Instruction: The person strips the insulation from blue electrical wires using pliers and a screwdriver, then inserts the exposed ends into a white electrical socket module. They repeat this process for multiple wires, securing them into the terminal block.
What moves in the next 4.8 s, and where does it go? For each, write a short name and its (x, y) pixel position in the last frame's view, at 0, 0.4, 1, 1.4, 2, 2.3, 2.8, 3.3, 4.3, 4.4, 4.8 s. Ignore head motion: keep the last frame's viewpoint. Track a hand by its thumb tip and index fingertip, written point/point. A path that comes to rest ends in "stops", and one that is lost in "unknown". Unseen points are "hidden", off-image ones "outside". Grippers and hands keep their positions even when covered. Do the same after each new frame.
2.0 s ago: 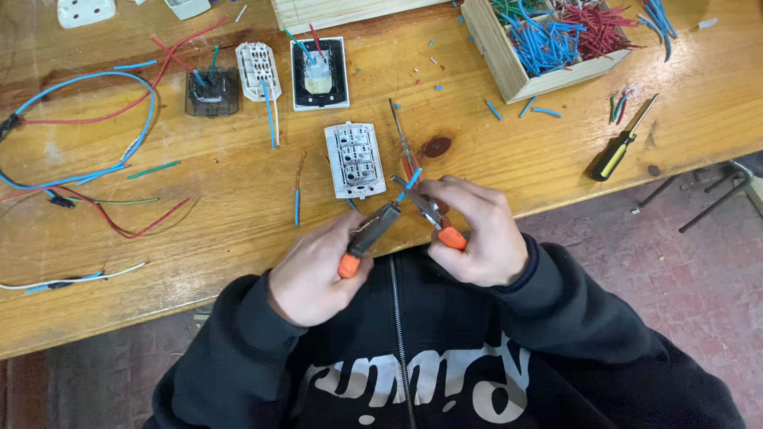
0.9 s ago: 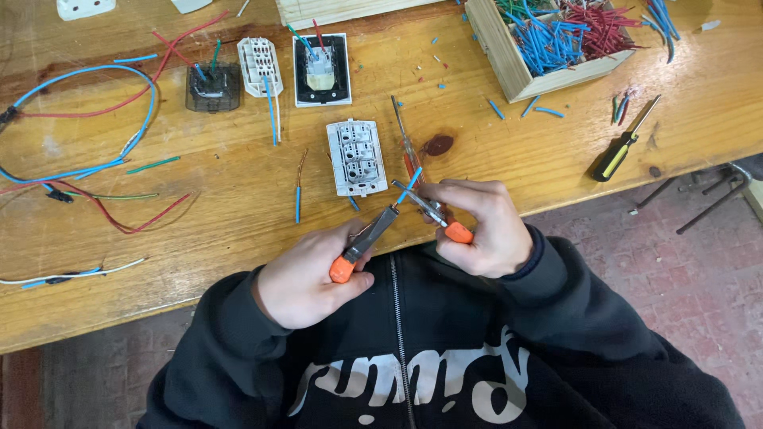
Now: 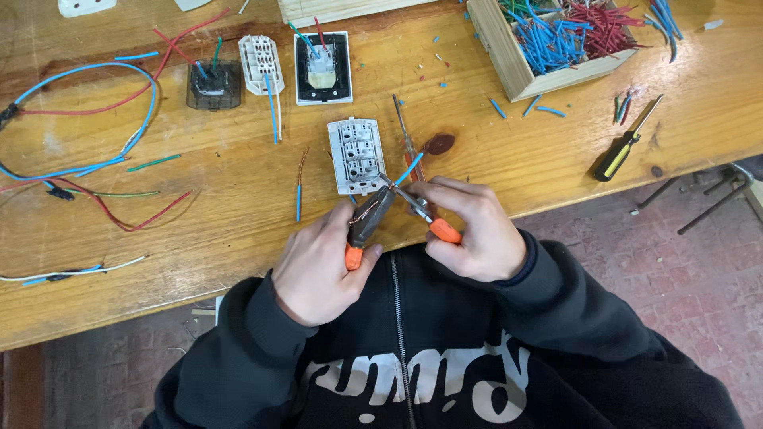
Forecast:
orange-handled pruning shears: (435, 224) (435, 223) (431, 220) (431, 217) (429, 209) (427, 206) (428, 207) (449, 207) (446, 216) stops
left hand: (373, 250)/(358, 226) (373, 251)/(361, 229) (376, 252)/(361, 223) (383, 247)/(362, 195) (364, 248)/(359, 232) (361, 249)/(357, 227) (359, 254)/(355, 238) (367, 260)/(367, 250) (357, 256)/(360, 244) (359, 255)/(361, 246) (369, 266)/(376, 249)
right hand: (431, 233)/(401, 193) (432, 234)/(403, 194) (429, 229)/(402, 194) (428, 227)/(406, 197) (424, 224)/(411, 206) (424, 225)/(409, 207) (420, 228)/(399, 202) (442, 227)/(413, 189) (438, 227)/(422, 204) stops

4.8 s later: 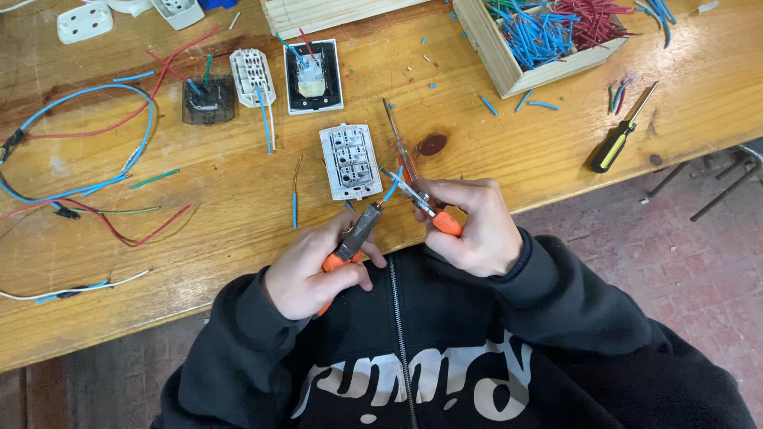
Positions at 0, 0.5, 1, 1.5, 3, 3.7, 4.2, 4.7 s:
orange and gray combination pliers: (342, 254) (339, 246) (299, 227) (293, 227) (347, 259) (346, 253) (339, 248) (350, 278)
orange-handled pruning shears: (436, 216) (440, 212) (441, 214) (441, 213) (441, 220) (441, 210) (436, 201) (473, 176)
left hand: (362, 269)/(369, 252) (352, 257)/(353, 225) (317, 221)/(333, 194) (296, 205)/(324, 193) (374, 261)/(377, 249) (369, 247)/(375, 215) (365, 241)/(371, 209) (367, 257)/(391, 261)
right hand: (429, 225)/(411, 205) (435, 224)/(419, 210) (439, 228)/(430, 219) (442, 229)/(443, 226) (434, 235)/(411, 215) (433, 224)/(422, 213) (431, 222)/(413, 209) (452, 210)/(431, 180)

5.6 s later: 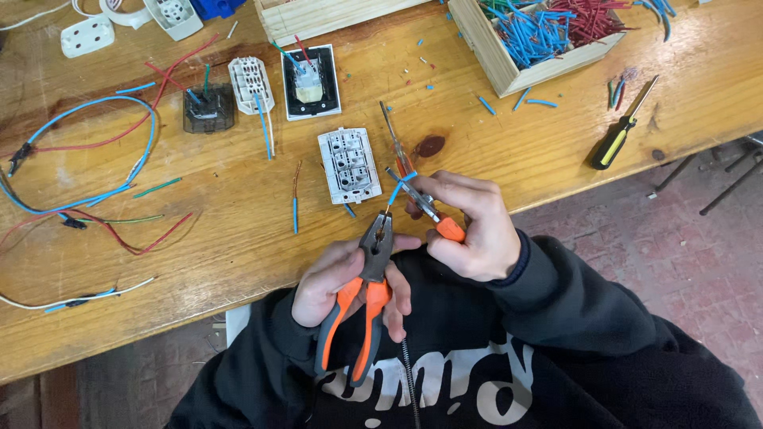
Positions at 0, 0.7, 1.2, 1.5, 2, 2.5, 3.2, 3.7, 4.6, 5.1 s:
orange and gray combination pliers: (364, 288) (361, 292) (346, 284) (353, 250) (363, 239) (369, 299) (347, 268) (336, 266) (347, 272) (346, 271)
orange-handled pruning shears: (440, 222) (443, 222) (442, 217) (437, 215) (441, 214) (454, 226) (447, 215) (468, 181) (432, 221) (429, 225)
left hand: (361, 255)/(418, 241) (361, 255)/(416, 247) (362, 256)/(395, 237) (371, 258)/(365, 218) (370, 248)/(356, 200) (374, 269)/(422, 251) (372, 262)/(377, 222) (358, 251)/(372, 246) (361, 245)/(387, 254) (361, 244)/(378, 261)
right hand: (439, 231)/(407, 193) (437, 223)/(410, 191) (443, 225)/(418, 203) (446, 231)/(440, 225) (448, 233)/(447, 231) (439, 227)/(416, 200) (444, 217)/(421, 193) (461, 195)/(445, 193) (425, 230)/(401, 205) (423, 233)/(398, 208)

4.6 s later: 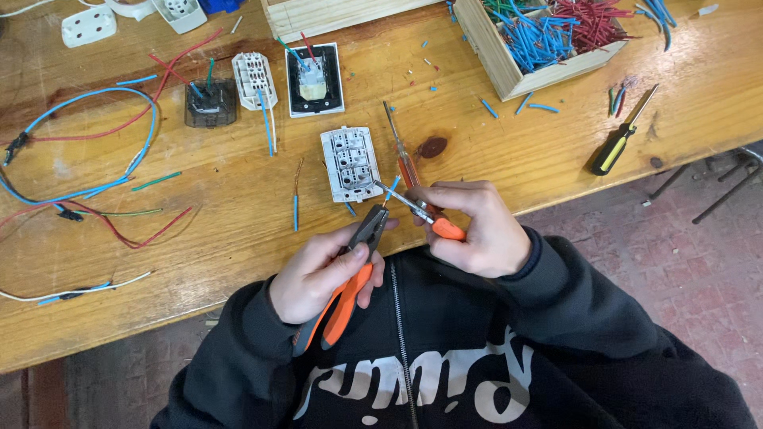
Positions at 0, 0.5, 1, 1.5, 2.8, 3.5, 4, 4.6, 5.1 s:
orange and gray combination pliers: (349, 272) (347, 271) (348, 273) (346, 273) (337, 265) (334, 258) (345, 283) stops
orange-handled pruning shears: (435, 223) (431, 227) (432, 226) (434, 225) (432, 225) (419, 217) (457, 211) (431, 233) (432, 233)
left hand: (364, 246)/(389, 255) (364, 245)/(380, 262) (364, 246)/(383, 264) (364, 242)/(381, 266) (363, 258)/(364, 205) (357, 250)/(361, 215) (358, 262)/(396, 242) (356, 252)/(394, 250) (357, 253)/(395, 235)
right hand: (428, 232)/(405, 206) (425, 235)/(401, 209) (426, 235)/(402, 208) (431, 233)/(419, 225) (430, 239)/(423, 238) (418, 240)/(398, 220) (448, 236)/(415, 199) (434, 250)/(393, 216) (424, 242)/(401, 225)

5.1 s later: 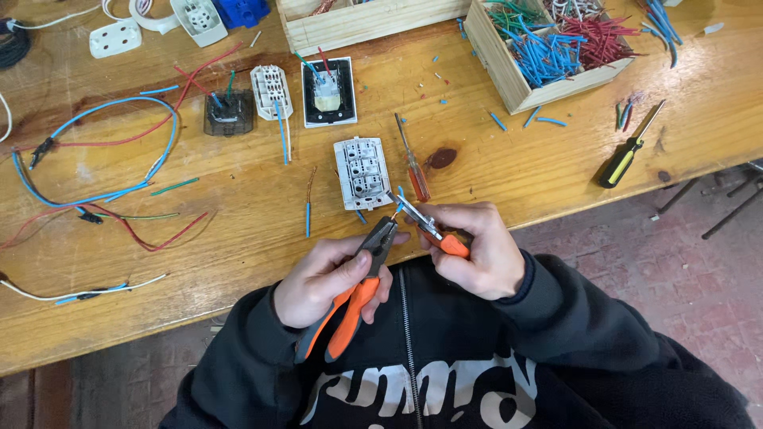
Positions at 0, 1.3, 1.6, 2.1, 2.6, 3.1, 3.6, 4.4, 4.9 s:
orange and gray combination pliers: (355, 282) (337, 266) (345, 260) (326, 247) stops
orange-handled pruning shears: (442, 241) (429, 222) (444, 226) (435, 232) (435, 230) stops
left hand: (370, 258)/(406, 242) (368, 243)/(372, 274) (366, 253)/(365, 200) (367, 245)/(368, 197) (362, 246)/(365, 201) stops
right hand: (435, 249)/(412, 232) (428, 243)/(403, 228) (445, 250)/(415, 228) (441, 245)/(412, 220) (440, 246)/(415, 225) (438, 245)/(427, 238) (438, 244)/(429, 236) (444, 244)/(424, 227) (442, 240)/(430, 232)

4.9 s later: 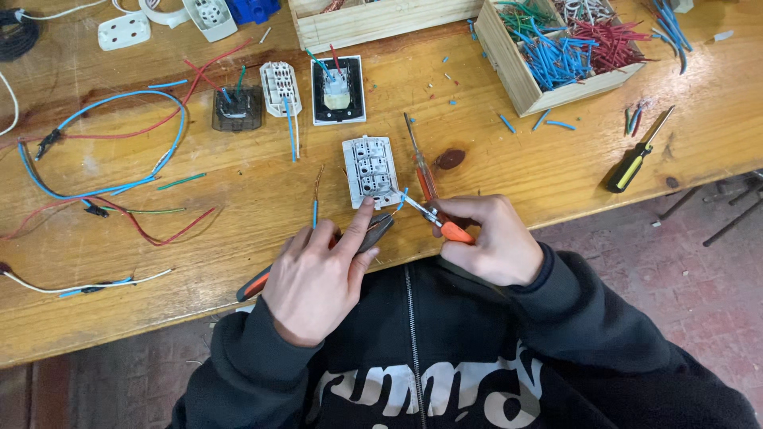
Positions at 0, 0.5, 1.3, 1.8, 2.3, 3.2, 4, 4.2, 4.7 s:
orange and gray combination pliers: (330, 247) (323, 264) (337, 251) (342, 266) (350, 266) (353, 264) (331, 237) (325, 236) (350, 257)
orange-handled pruning shears: (444, 228) (524, 166) (484, 184) (442, 244) (440, 244) (438, 238) (491, 163) (460, 183) (495, 170)
short blue wire: (401, 204) (395, 228) (385, 201) (400, 209) (406, 208) (402, 208) (368, 182) (363, 181) (388, 187)
left hand: (371, 251)/(373, 201) (364, 272)/(368, 219) (360, 249)/(356, 197) (374, 261)/(379, 207) (384, 262)/(388, 208) (384, 252)/(391, 211) (353, 233)/(358, 192) (346, 229)/(348, 190) (374, 236)/(387, 216)
right hand: (450, 243)/(439, 234) (516, 179)/(495, 153) (483, 204)/(466, 179) (447, 257)/(414, 240) (446, 258)/(413, 236) (438, 253)/(414, 229) (489, 188)/(463, 154) (461, 209)/(434, 189) (486, 173)/(464, 160)

